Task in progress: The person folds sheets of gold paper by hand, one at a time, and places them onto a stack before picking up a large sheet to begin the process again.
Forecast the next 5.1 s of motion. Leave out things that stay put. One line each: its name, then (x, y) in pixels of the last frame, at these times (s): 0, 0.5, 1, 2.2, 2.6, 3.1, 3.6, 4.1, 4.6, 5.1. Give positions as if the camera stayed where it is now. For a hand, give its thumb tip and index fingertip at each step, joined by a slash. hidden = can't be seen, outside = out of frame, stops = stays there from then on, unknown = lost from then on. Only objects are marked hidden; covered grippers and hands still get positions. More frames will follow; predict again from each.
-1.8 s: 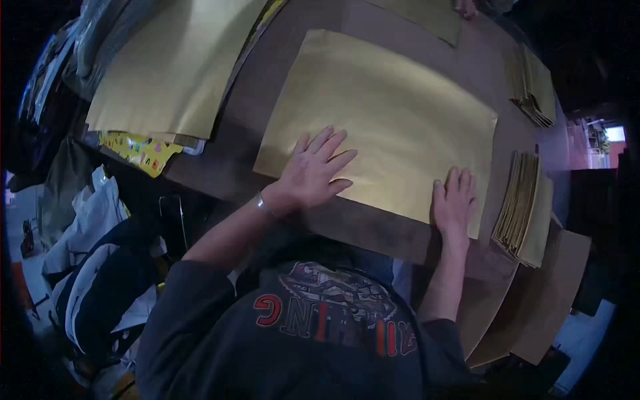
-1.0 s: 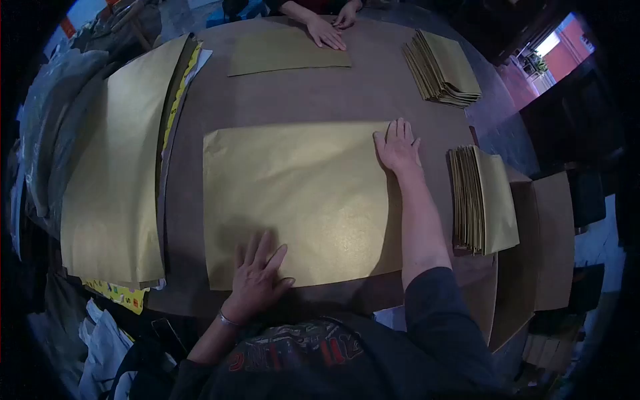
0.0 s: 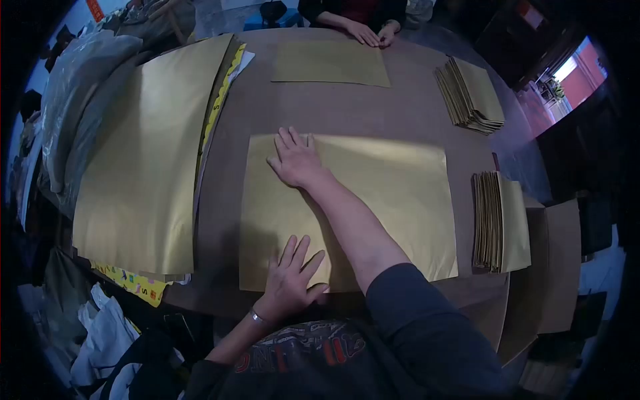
gold paper sheet: (348, 208) (348, 208) (348, 208) (342, 204) (330, 211) (374, 200) (349, 233) (319, 245) (325, 259) (367, 327)
left hand: (323, 286)/(322, 254) (323, 288)/(321, 254) (323, 287)/(322, 255) (322, 289)/(318, 257) (325, 310)/(323, 292) (313, 265)/(315, 241) (243, 244)/(247, 233) (247, 262)/(254, 255) (193, 255)/(199, 253) (141, 348)/(141, 325)
right hand: (271, 159)/(281, 135) (370, 151)/(384, 132) unknown

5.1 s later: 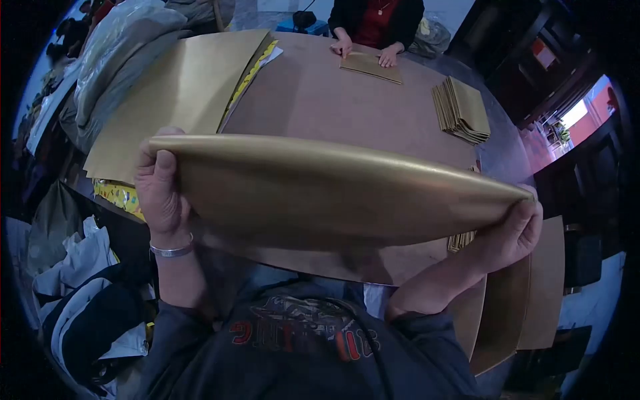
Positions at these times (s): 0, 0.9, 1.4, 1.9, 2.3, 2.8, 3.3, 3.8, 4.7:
gold paper sheet: (335, 192) (332, 190) (331, 186) (332, 183) (334, 184) (335, 184) (338, 187) (332, 186) (371, 189)
left hand: (158, 157)/(170, 142) (272, 136)/(273, 140) (274, 166)/(270, 167) (279, 163)/(272, 159) (280, 163)/(271, 161) (277, 157)/(268, 159) (283, 150)/(281, 154) (285, 130)/(286, 133) (206, 130)/(220, 115)
right hand: (530, 203)/(509, 189) (398, 159)/(398, 170) (399, 162)/(400, 171) (399, 185)/(404, 186) (400, 180)/(404, 183) (398, 181)/(403, 183) (401, 160)/(401, 171) (400, 148)/(401, 160) (510, 241)/(490, 231)

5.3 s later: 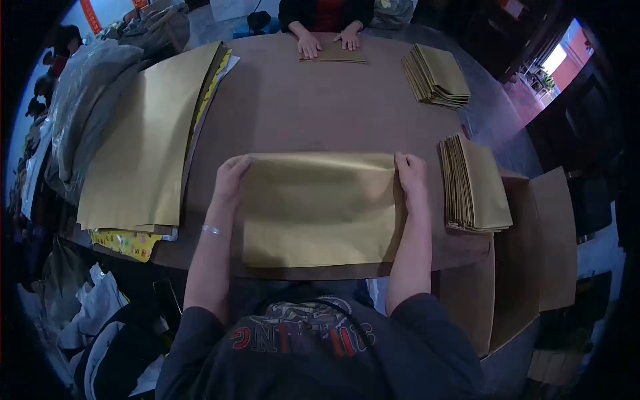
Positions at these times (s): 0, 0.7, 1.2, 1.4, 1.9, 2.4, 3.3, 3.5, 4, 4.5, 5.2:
gold paper sheet: (320, 210) (322, 195) (324, 196) (324, 197) (320, 198) (315, 194) (318, 196) (320, 197) (330, 200) (343, 193) (346, 196)
left hand: (248, 157)/(252, 156) (252, 147)/(254, 150) (253, 145)/(255, 151) (253, 145)/(255, 150) (253, 149)/(253, 154) (260, 185)/(252, 185) (257, 190)/(246, 188) (257, 192)/(247, 186) (298, 230)/(299, 218) (303, 237)/(304, 223) (308, 248)/(310, 233)
right hand: (400, 151)/(402, 168) (383, 162)/(388, 171) (386, 161)/(389, 167) (386, 162)/(390, 167) (387, 164)/(391, 166) (389, 163)/(393, 166) (388, 163)/(392, 164) (386, 164)/(392, 163) (381, 169)/(387, 163) (311, 222)/(317, 209) (333, 223)/(341, 209)

